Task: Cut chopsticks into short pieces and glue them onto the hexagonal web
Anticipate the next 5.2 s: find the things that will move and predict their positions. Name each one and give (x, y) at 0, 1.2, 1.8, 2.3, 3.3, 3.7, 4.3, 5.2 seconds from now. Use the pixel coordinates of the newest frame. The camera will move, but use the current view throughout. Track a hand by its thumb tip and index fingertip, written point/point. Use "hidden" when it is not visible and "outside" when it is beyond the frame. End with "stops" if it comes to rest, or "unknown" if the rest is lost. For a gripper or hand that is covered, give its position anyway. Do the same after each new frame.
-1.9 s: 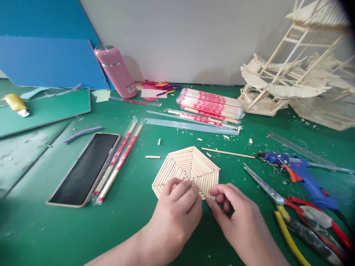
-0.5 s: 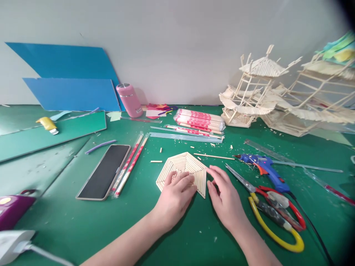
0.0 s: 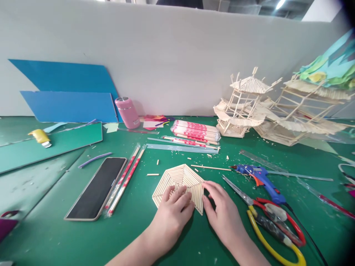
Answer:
bare wooden chopstick: (211, 168) (214, 185) (212, 197) (210, 197) (210, 196) (214, 197) (211, 196) (215, 196)
left hand: (189, 210)/(195, 207) (171, 195)/(173, 185) (190, 220)/(198, 211) (191, 215)/(199, 210) (191, 209)/(199, 208) (193, 215)/(198, 211) stops
right hand: (208, 193)/(203, 182) (214, 189)/(208, 189) (205, 200)/(204, 201) (206, 205)/(204, 195) (207, 204)/(204, 195) (205, 202)/(204, 196) (205, 204)/(203, 194) (209, 197)/(205, 195)

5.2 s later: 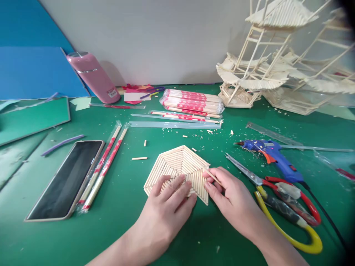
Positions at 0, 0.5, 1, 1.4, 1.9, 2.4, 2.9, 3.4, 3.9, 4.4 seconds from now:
bare wooden chopstick: (217, 180) (216, 180) (216, 180) (220, 181) (213, 181) (215, 180) (204, 201) (196, 204) (195, 199) (195, 197)
left hand: (187, 207)/(197, 198) (190, 205)/(197, 197) (190, 203)/(197, 198) (181, 205)/(199, 193) (176, 201)/(183, 189) (172, 200)/(180, 186) (170, 205)/(167, 176) (179, 219)/(175, 175) (177, 205)/(180, 187) (175, 199)/(180, 185)
right hand: (209, 182)/(204, 179) (208, 185)/(203, 180) (207, 184)/(203, 179) (209, 181)/(205, 177) (199, 191)/(201, 180) (202, 185)/(202, 180) (210, 204)/(203, 202) (205, 207)/(197, 204) (203, 201)/(196, 200) (201, 197)/(197, 198)

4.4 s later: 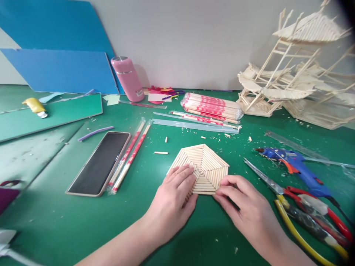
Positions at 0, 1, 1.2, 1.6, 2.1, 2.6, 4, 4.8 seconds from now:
bare wooden chopstick: (213, 194) (217, 191) (216, 192) (216, 192) (217, 192) (218, 192) (232, 216) (210, 139)
left hand: (194, 192)/(200, 179) (195, 192)/(199, 197) (195, 190)/(202, 187) (194, 189)/(203, 184) (200, 188)/(206, 193) (213, 189)/(215, 198) (217, 219)/(225, 218) (205, 157)/(204, 163)
right hand: (220, 194)/(216, 194) (228, 193)/(223, 193) (227, 194)/(222, 193) (227, 195)/(222, 194) (227, 193)/(220, 194) (226, 193)/(219, 194) (248, 216)/(239, 211) (309, 224)/(301, 202)

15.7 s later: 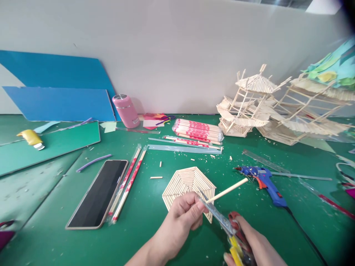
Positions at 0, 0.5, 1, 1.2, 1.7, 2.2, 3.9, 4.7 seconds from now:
bare wooden chopstick: (219, 196) (194, 171) (227, 208) (219, 215) (211, 218) (209, 222) hidden hidden
scissors with red and yellow handles: hidden (252, 229) (263, 211) stops
left hand: (205, 203)/(203, 216) (189, 185)/(190, 197) (210, 212)/(213, 221) (213, 218)/(213, 226) (205, 222)/(206, 231) (202, 225)/(206, 235) (210, 221)/(211, 239) (199, 210)/(202, 218)

